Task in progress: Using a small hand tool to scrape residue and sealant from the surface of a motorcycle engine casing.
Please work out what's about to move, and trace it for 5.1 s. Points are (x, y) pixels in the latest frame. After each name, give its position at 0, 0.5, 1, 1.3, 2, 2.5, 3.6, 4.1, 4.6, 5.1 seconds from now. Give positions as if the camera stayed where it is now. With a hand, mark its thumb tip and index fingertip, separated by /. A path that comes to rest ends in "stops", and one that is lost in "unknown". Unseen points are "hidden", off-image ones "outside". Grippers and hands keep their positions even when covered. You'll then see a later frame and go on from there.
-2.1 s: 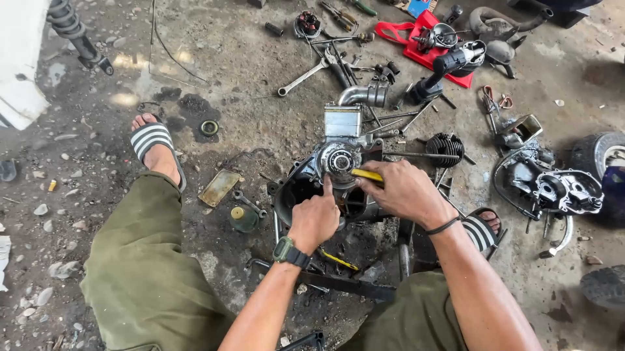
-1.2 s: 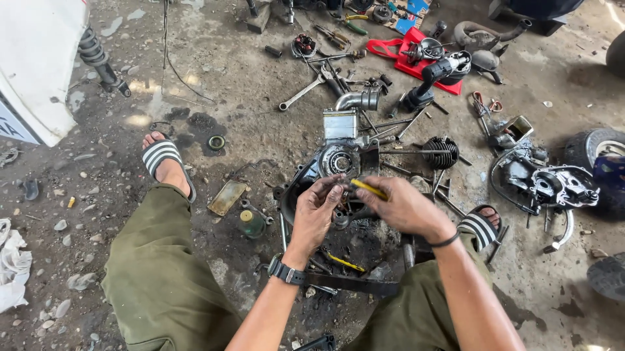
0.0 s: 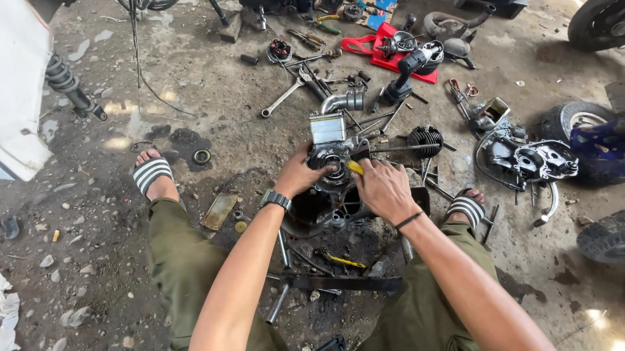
yellow utility knife: (356, 169) (350, 161) (344, 162) stops
left hand: (336, 174)/(317, 150) (341, 156)/(324, 143) (338, 158)/(323, 145) (329, 158)/(320, 141) (329, 162)/(318, 145) (333, 158)/(321, 145) (331, 155)/(319, 142) (335, 156)/(321, 144) (334, 156)/(320, 143) (329, 155)/(318, 144)
right hand: (357, 177)/(364, 171) (346, 167)/(356, 165) (342, 165)/(353, 164) stops

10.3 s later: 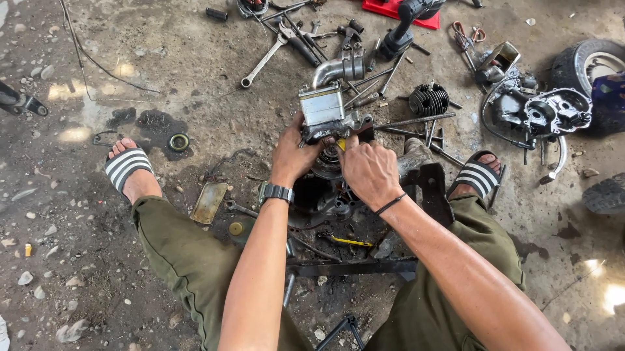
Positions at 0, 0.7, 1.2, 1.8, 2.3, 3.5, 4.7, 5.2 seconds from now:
left hand: (336, 140)/(313, 122) (337, 143)/(303, 115) (333, 142)/(306, 114) (333, 135)/(307, 121) (336, 136)/(311, 119) (328, 135)/(309, 119) stops
right hand: (342, 152)/(356, 150) (354, 162)/(360, 153) (357, 151)/(364, 144) (347, 150)/(362, 142) (349, 148)/(362, 145) (346, 151)/(361, 145) stops

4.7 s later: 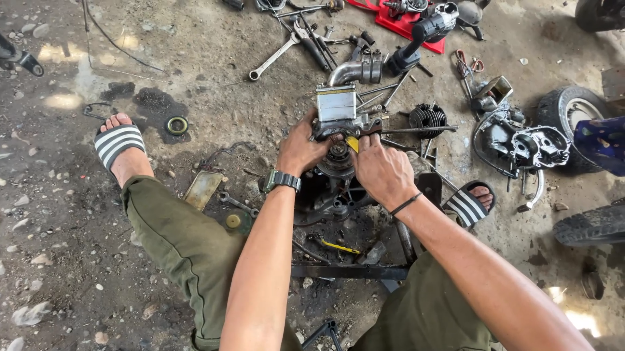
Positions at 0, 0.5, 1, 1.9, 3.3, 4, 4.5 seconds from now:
right hand: (353, 155)/(367, 150) (353, 156)/(366, 151) (354, 153)/(368, 151) (360, 166)/(368, 155) (360, 164)/(357, 141) (358, 161)/(359, 140) (351, 160)/(367, 160)

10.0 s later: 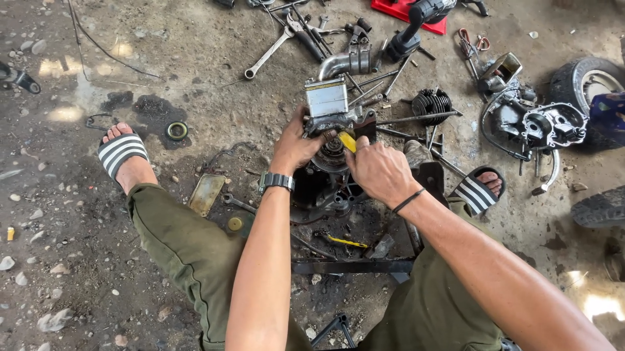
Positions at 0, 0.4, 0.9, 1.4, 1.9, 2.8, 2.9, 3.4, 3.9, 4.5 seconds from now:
yellow utility knife: (349, 142) (351, 142) (352, 142) (358, 146) (360, 141) (360, 140) (361, 144) (358, 140) (362, 144) (380, 147)
left hand: (322, 141)/(311, 118) (337, 140)/(317, 120) (337, 135)/(312, 119) (339, 136)/(315, 114) (338, 135)/(313, 115) (338, 129)/(312, 114) (342, 132)/(314, 114) stops
right hand: (347, 155)/(362, 156) (350, 156)/(365, 157) (350, 155)/(365, 156) (362, 154)/(376, 158) (364, 152)/(378, 153) (363, 150)/(375, 149) (366, 153)/(378, 150) (363, 151)/(375, 150) (365, 153)/(380, 150) (379, 161)/(394, 158)

